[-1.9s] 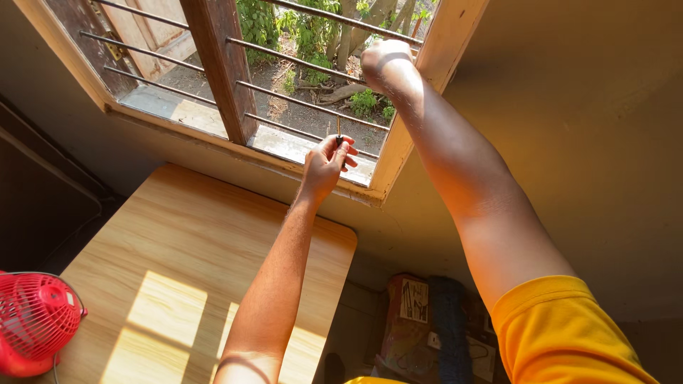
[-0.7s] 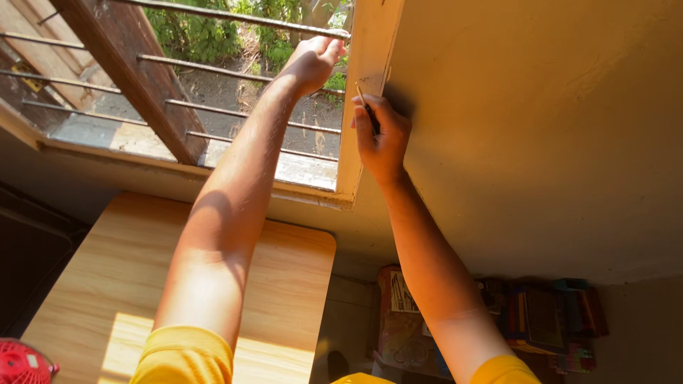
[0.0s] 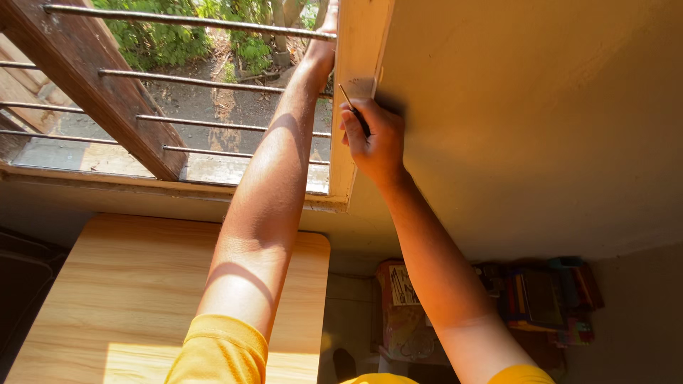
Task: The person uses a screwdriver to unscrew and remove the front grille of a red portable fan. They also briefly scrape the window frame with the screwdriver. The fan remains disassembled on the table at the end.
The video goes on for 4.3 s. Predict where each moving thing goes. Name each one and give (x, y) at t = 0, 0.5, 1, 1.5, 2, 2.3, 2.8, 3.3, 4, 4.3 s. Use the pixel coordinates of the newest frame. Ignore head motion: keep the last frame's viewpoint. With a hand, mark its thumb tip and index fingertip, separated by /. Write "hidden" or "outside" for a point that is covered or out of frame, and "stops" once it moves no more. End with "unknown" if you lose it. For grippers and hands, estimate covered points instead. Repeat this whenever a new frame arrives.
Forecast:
small black-handled screwdriver: (354, 109) (339, 113) (338, 118) (338, 111) (338, 113) (339, 113) (348, 121) (345, 124) (346, 124) (342, 129)
wooden window shutter: hidden hidden hidden hidden (331, 11) (332, 15) (340, 55) (332, 59) (288, 86) (286, 115)
left hand: (329, 9)/(356, 21) (330, 10)/(351, 17) (337, 17)/(353, 21) (328, 20)/(343, 29) (319, 36)/(332, 38) (317, 31)/(330, 35) (330, 23)/(344, 27) (322, 22)/(336, 27) (312, 38)/(322, 37) unknown
right hand: (343, 112)/(343, 110) (334, 115)/(338, 113) (331, 118)/(337, 114) (332, 115)/(337, 111) (330, 117)/(335, 112) (332, 112)/(337, 107) (340, 120)/(345, 117) (339, 125)/(343, 120) (337, 125)/(341, 120) (335, 127)/(337, 124)

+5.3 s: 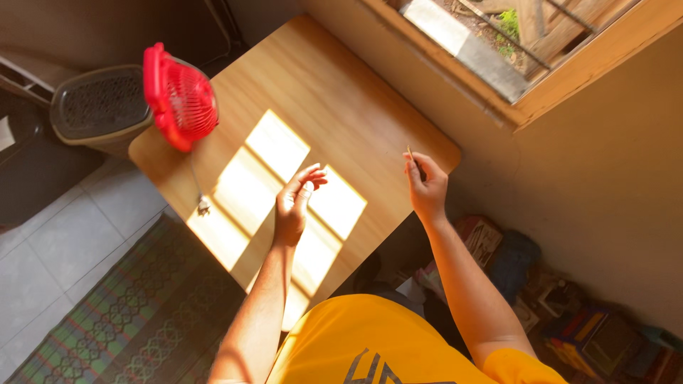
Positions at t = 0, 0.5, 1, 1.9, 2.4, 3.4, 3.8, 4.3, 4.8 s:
small black-handled screwdriver: (415, 164) (346, 218) (287, 217) (101, 247) (97, 190) (91, 1) (121, 0) outside outside
left hand: (310, 185)/(318, 168) (251, 242)/(261, 223) (232, 230)/(242, 212) (22, 265)/(38, 244) (13, 205)/(32, 188) outside outside outside outside
right hand: (410, 162)/(407, 157) (338, 217)/(334, 212) (280, 218)/(274, 203) (99, 248)/(91, 236) (93, 190)/(86, 181) (87, 1)/outside outside outside outside

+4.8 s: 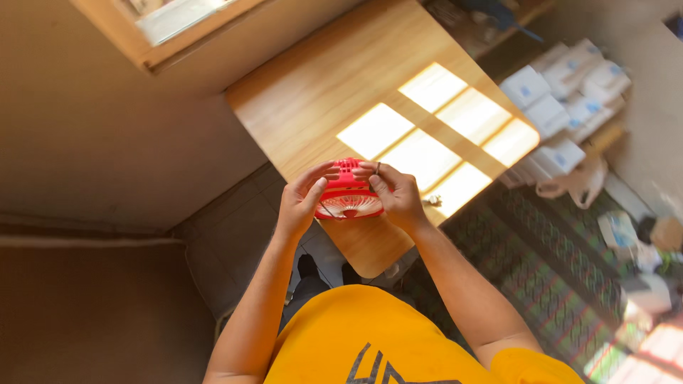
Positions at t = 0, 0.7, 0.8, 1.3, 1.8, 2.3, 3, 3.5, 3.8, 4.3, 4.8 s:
small black-handled screwdriver: (378, 171) (388, 171) (387, 171) (389, 162) (385, 161) (363, 183) (358, 192) (360, 193) (359, 195) (358, 195) hidden
red portable fan with cord: (348, 192) (347, 176) (346, 176) (333, 159) (330, 144) (318, 134) (307, 125) (294, 113) (295, 116) (295, 116) (301, 119)
left hand: (325, 182)/(332, 165) (327, 173)/(333, 152) (327, 168)/(333, 148) (322, 147)/(324, 126) (320, 125)/(324, 104) (305, 120)/(311, 101) (295, 124)/(295, 100) (267, 136)/(262, 112) (292, 178)/(295, 166) (278, 181)/(279, 176) (271, 114)/(264, 122)
right hand: (371, 177)/(362, 166) (383, 170)/(380, 163) (383, 169)/(378, 162) (383, 163)/(379, 155) (379, 160)/(377, 153) (358, 182)/(358, 176) (354, 192)/(354, 188) (356, 199)/(359, 189) (354, 201)/(359, 193) (356, 201)/(360, 193) (347, 147)/(348, 136)

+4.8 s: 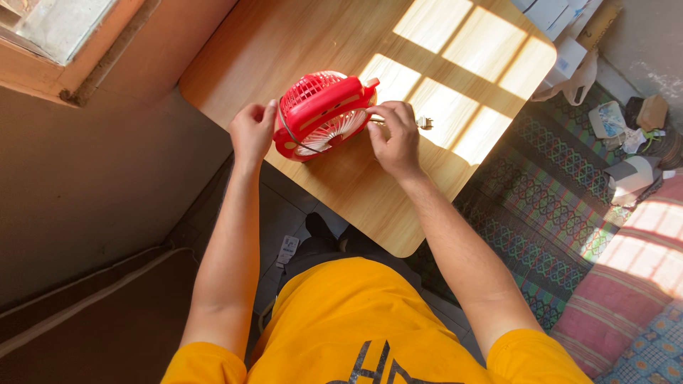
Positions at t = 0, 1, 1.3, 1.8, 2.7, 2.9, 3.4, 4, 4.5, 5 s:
red portable fan with cord: (323, 114) (301, 118) (325, 116) (363, 131) (381, 132) (387, 132) (414, 133) (446, 136) (432, 145) (459, 174)
left hand: (273, 104)/(267, 114) (270, 113)/(274, 123) (291, 113)/(294, 118) (326, 89)/(328, 96) (347, 65)/(343, 86) (301, 57)/(298, 76) (304, 105)/(305, 112) (332, 119)/(319, 102) (365, 123)/(345, 119) (385, 147)/(389, 150)
right hand: (372, 126)/(372, 114) (328, 133)/(314, 112) (342, 142)/(337, 125) (371, 160)/(368, 146) (386, 157)/(395, 136) (399, 147)/(415, 130) (434, 150)/(454, 138) (455, 160)/(478, 153) (420, 172)/(438, 159) (434, 201)/(446, 191)

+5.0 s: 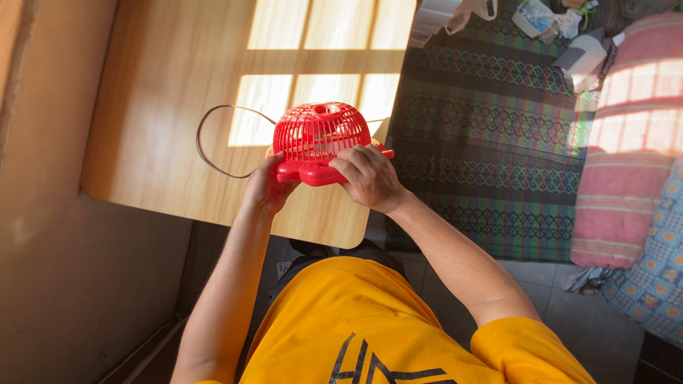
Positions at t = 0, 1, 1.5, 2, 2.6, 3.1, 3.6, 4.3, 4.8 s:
red portable fan with cord: (323, 144) (360, 146) (355, 133) (351, 144) (358, 173) (346, 168) (325, 178) (312, 187) (301, 210)
left hand: (279, 152)/(288, 151) (321, 162)/(315, 150) (327, 153)/(313, 142) (337, 176)/(311, 172) (352, 206)/(324, 207) (338, 206)/(305, 197) (318, 218)/(291, 205) (308, 223)/(271, 214) (297, 246)/(262, 238)
right hand: (338, 175)/(333, 162) (389, 195)/(397, 165) (449, 142)/(457, 125) (445, 122)/(438, 114) (423, 143)/(416, 130) (405, 145)/(394, 128) (385, 162)/(374, 142) (374, 171)/(362, 152) (361, 167)/(349, 148)

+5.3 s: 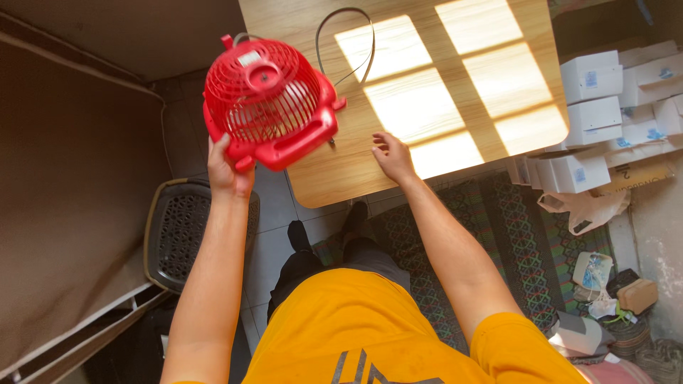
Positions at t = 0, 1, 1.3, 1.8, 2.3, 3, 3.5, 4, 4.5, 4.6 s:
small black-handled screwdriver: (331, 141) (406, 160) (423, 174) (396, 157) (373, 119) (401, 117) (391, 130) (360, 119) (344, 106) (346, 105)
red portable fan with cord: (267, 103) (310, 109) (342, 114) (338, 83) (321, 45) (326, 25) (319, 28) (318, 30) (319, 27) (324, 30)
left hand: (226, 135)/(221, 111) (277, 145)/(250, 104) (301, 151)/(273, 97) (284, 126)/(283, 79) (290, 120)/(309, 107) (302, 112)/(310, 91) (295, 112)/(305, 86) (289, 111)/(303, 88) stops
right hand: (372, 149)/(374, 135) (409, 170)/(411, 162) (433, 170)/(420, 165) (397, 144)/(393, 131) (373, 108)/(376, 100) (393, 121)/(404, 107) (386, 136)/(398, 127) (349, 118)/(357, 110) (345, 117)/(342, 83) (348, 114)/(347, 84)

